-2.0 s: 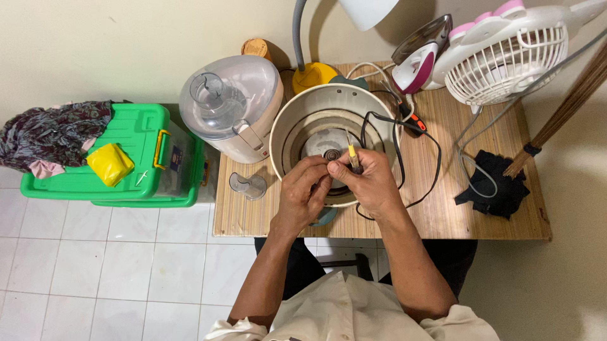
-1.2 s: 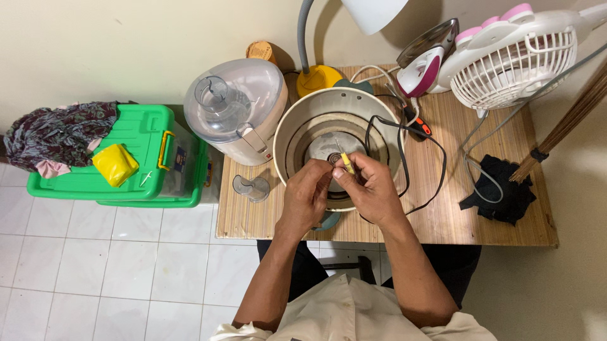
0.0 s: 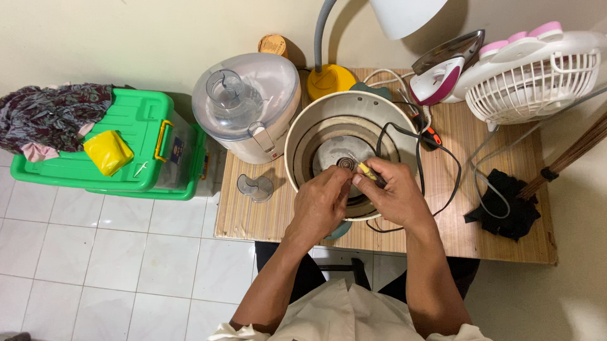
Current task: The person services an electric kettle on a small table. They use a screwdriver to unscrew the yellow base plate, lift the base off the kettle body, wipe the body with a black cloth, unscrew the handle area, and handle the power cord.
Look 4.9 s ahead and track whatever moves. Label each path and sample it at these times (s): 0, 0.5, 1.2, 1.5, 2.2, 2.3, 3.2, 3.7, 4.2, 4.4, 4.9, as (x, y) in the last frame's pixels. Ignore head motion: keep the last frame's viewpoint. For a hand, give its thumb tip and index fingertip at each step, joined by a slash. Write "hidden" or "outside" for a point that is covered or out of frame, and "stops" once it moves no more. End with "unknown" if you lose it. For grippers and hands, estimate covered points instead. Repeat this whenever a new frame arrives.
yellow and white gooseneck desk lamp: (331, 81) (331, 81) (352, 68) (346, 69) (414, 77) (434, 120) (400, 197) (397, 175) (387, 147) (375, 137) (362, 137)
small screwdriver with yellow collar: (366, 170) (389, 141) (396, 142) (404, 149) (440, 133) (447, 137) (452, 193) (466, 203) (445, 215) (434, 209) (444, 200)
tiny silver screw: hidden hidden hidden hidden hidden hidden hidden (434, 184) (415, 187) (406, 184) (403, 172)
left hand: (348, 186)/(349, 178) (353, 59)/(337, 27) outside outside outside (197, 24)/(229, 17) (408, 155)/(404, 135) (428, 117)/(437, 100) (385, 74)/(405, 66) (370, 63)/(394, 59) (351, 60)/(372, 67)
right hand: (356, 179)/(360, 180) (373, 150)/(372, 153) (380, 152)/(379, 155) (387, 157)/(385, 161) (418, 138)/(414, 142) (426, 135)/(427, 128) (432, 184)/(433, 162) (445, 193)/(439, 186) (416, 196)/(416, 193) (405, 191)/(406, 192) (401, 178)/(410, 178)

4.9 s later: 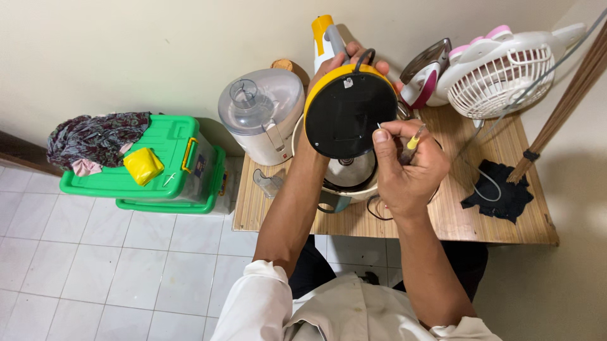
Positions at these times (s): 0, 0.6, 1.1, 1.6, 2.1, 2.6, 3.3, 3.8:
yellow and white gooseneck desk lamp: (350, 112) (345, 120) (349, 125) (355, 128) (356, 130) stops
small screwdriver with yellow collar: (413, 144) (402, 116) (394, 115) (406, 117) (404, 120) (418, 114) (424, 110) (393, 137)
tiny silver screw: (379, 126) (371, 100) hidden hidden hidden hidden (381, 107) (380, 107)
left hand: (336, 53)/(351, 54) (338, 63)/(351, 64) (347, 71)/(359, 70) (351, 78)/(363, 75) (353, 81)/(364, 77) (352, 83)/(365, 74) (350, 80)/(363, 72) (349, 81)/(360, 75)
right hand: (379, 131)/(385, 130) (373, 102)/(378, 103) (374, 100)/(382, 103) (382, 105)/(389, 112) (386, 106)/(393, 113) (383, 107)/(399, 115) (379, 108)/(400, 117) (393, 146)/(393, 115)

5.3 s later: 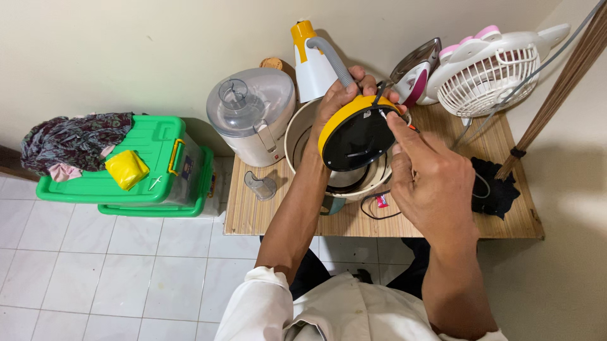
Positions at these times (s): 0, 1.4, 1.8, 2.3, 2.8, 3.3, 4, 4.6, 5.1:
small screwdriver with yellow collar: (389, 124) (406, 143) (404, 138) (407, 140) (389, 142) (377, 147) (381, 147) (397, 145) (395, 138)
left hand: (351, 88)/(360, 74) (365, 97)/(371, 81) (362, 97)/(370, 81) (358, 97)/(368, 80) (346, 92)/(357, 79) (338, 95)/(353, 75) (342, 96)/(356, 80) (353, 101)/(363, 84) (359, 104)/(368, 88)
right hand: (401, 152)/(392, 115) (407, 153)/(413, 139) (408, 152)/(405, 128) (405, 150)/(415, 132) (390, 149)/(387, 128) (373, 158)/(371, 123) (374, 158)/(376, 124) (393, 154)/(392, 131) (407, 162)/(404, 142)

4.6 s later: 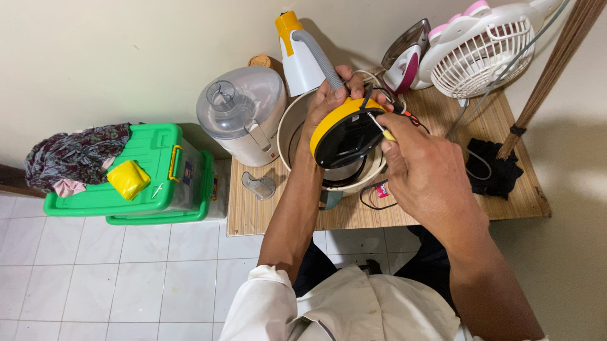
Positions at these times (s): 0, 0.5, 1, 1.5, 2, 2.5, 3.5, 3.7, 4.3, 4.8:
yellow and white gooseneck desk lamp: (348, 133) (352, 135) (352, 136) (354, 137) (354, 137) (356, 139) (367, 137) (365, 138) (359, 140) (365, 140)
small screwdriver with yellow collar: (387, 134) (385, 127) (392, 133) (395, 135) (393, 138) (395, 144) (397, 147) (392, 149) (372, 166) (386, 162)
left hand: (339, 93)/(348, 75) (346, 95)/(354, 78) (346, 97)/(354, 80) (350, 97)/(356, 80) (352, 98)/(359, 80) (357, 103)/(362, 82) (358, 104)/(359, 96) (353, 89)/(355, 99) (347, 103)/(345, 99) (359, 103)/(355, 97)
right hand: (384, 143)/(381, 120) (399, 151)/(394, 130) (395, 145)/(411, 150) (397, 149)/(418, 153) (395, 150)/(409, 153) (397, 153)/(404, 147) (398, 163)/(403, 149) (401, 171)/(401, 153) (380, 171)/(375, 165) (389, 171)/(391, 165)

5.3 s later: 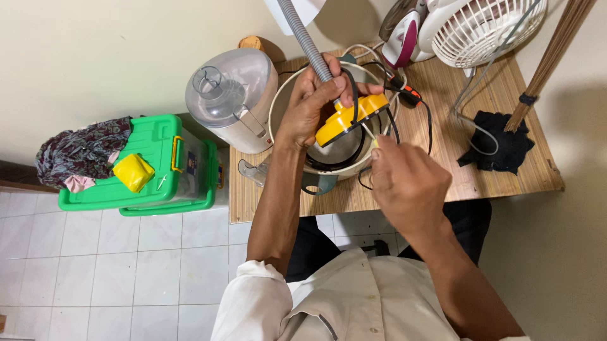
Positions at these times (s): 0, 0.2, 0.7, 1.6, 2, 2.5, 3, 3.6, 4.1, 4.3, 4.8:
yellow and white gooseneck desk lamp: (351, 120) (353, 121) (348, 121) (350, 118) (352, 117) (354, 125) (349, 122) (352, 122) (351, 120) (351, 113) (352, 108)
left hand: (343, 79)/(336, 76) (345, 79)/(340, 77) (339, 80)/(334, 76) (342, 80)/(334, 72) (344, 75)/(337, 72) (348, 82)/(341, 77) (342, 82)/(336, 76) (346, 79)/(341, 74) (344, 76)/(338, 72) (341, 70)/(336, 66) (333, 56)/(332, 58)
right hand: (377, 151)/(381, 140) (373, 156)/(375, 133) (380, 151)/(364, 144) (383, 150)/(373, 147) (379, 147)/(387, 136) (370, 154)/(377, 142) (370, 155)/(369, 145) (372, 156)/(380, 144) (373, 152)/(382, 138) (373, 148)/(379, 134) (360, 149)/(368, 132)

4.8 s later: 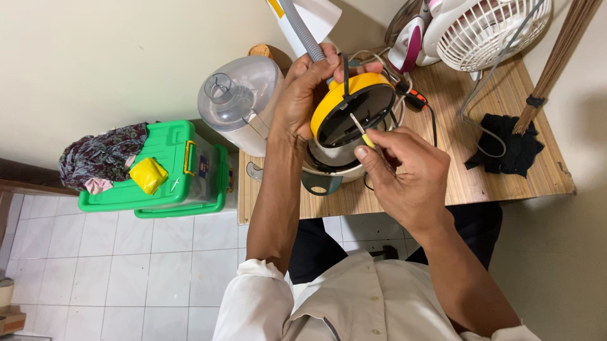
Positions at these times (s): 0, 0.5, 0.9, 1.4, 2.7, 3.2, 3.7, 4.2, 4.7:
yellow and white gooseneck desk lamp: (353, 110) (352, 112) (351, 113) (354, 113) (357, 121) stops
small screwdriver with yellow collar: (367, 139) (363, 138) (365, 138) (372, 129) (367, 142) (367, 142) (377, 168) (370, 152) (367, 173)
left hand: (334, 61)/(334, 62) (333, 61)/(334, 67) (335, 62)/(335, 68) (347, 63)/(344, 71) (342, 72)/(342, 81) (344, 73)/(341, 80) (346, 79)/(343, 76) (356, 84)/(349, 81) (346, 85)/(341, 80)
right hand: (360, 149)/(368, 132) (355, 145)/(364, 129) (357, 146)/(366, 131) (374, 144)/(377, 136) (364, 149)/(361, 120) (368, 150)/(358, 126) (370, 150)/(358, 141) (361, 153)/(360, 137) (363, 148)/(350, 138)

